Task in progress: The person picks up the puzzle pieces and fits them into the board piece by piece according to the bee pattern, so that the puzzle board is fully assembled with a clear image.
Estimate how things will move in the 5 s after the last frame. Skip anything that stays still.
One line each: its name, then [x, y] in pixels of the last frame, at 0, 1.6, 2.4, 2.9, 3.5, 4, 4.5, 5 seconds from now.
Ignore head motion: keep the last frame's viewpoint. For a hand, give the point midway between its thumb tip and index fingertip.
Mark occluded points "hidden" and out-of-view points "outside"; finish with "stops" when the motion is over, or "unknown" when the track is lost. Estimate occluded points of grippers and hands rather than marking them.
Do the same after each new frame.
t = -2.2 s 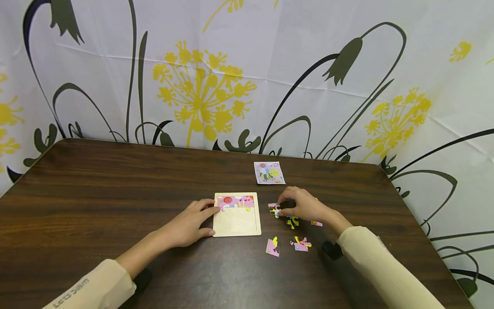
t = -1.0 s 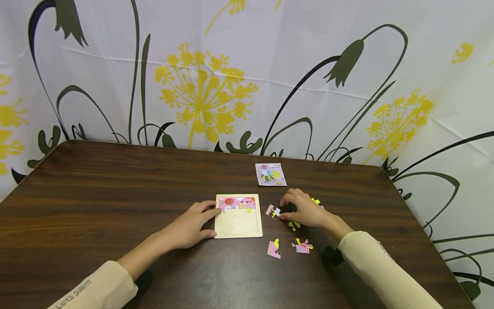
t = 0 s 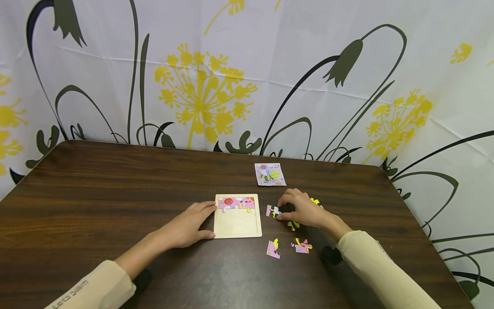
pink and white puzzle piece with bee wing: [273, 211] [273, 210] [258, 209] [244, 208] [227, 212] stops
right hand: [267, 212] [267, 211] [253, 208] [239, 209] [224, 212] [222, 214] stops

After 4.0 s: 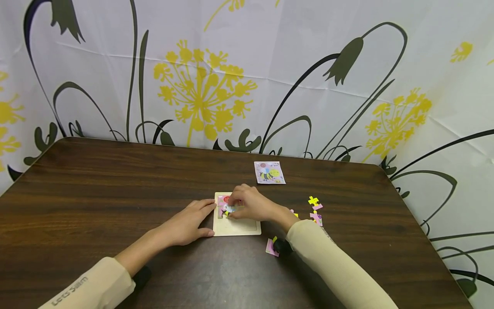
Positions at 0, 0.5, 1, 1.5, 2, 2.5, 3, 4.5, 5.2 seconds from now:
right hand: [221, 212] [220, 213] [220, 213] [219, 213] [219, 213] [220, 212] [220, 212] [276, 207] [285, 219]

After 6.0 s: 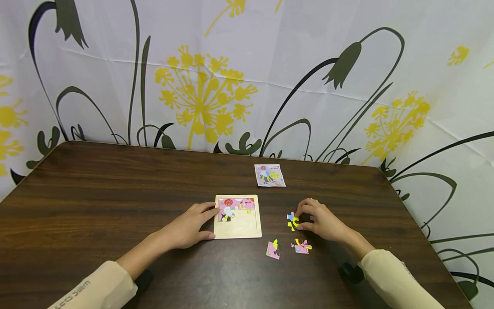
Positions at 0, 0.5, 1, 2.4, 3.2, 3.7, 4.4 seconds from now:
blue, yellow and black striped puzzle piece: [293, 221] [293, 220] [293, 219] [267, 208] [237, 214] stops
right hand: [286, 222] [285, 221] [285, 219] [260, 208] [233, 214] stops

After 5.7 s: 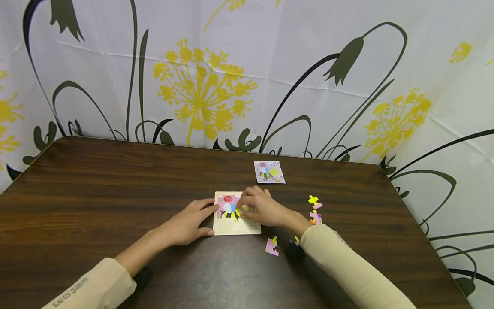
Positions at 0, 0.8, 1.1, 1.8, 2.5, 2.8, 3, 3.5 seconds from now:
right hand: [230, 212] [242, 206] [261, 200] [307, 203] stops

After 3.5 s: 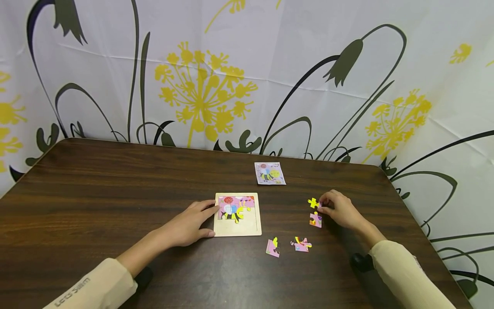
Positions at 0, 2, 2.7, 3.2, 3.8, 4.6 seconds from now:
yellow and pink puzzle piece with bee face: [315, 204] [297, 200] [270, 202] [249, 210] stops
right hand: [308, 206] [291, 202] [265, 204] [245, 210] [242, 213] [240, 211]

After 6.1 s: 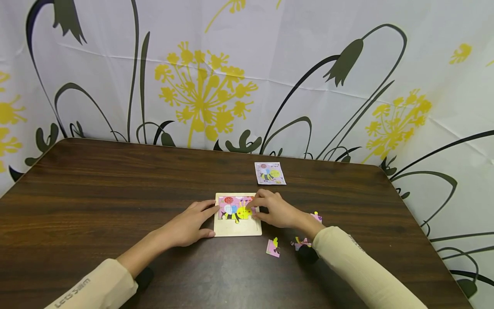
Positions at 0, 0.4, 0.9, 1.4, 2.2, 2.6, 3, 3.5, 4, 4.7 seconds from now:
pink corner puzzle piece with yellow tab: [272, 247] [272, 247] [272, 247] [272, 248] [272, 246] [272, 246] [273, 247] [274, 239] [267, 228] [245, 226]
right hand: [240, 212] [247, 214] [262, 229] [268, 248] [268, 249] [268, 249] [269, 248] [269, 239] [262, 230] [242, 226]

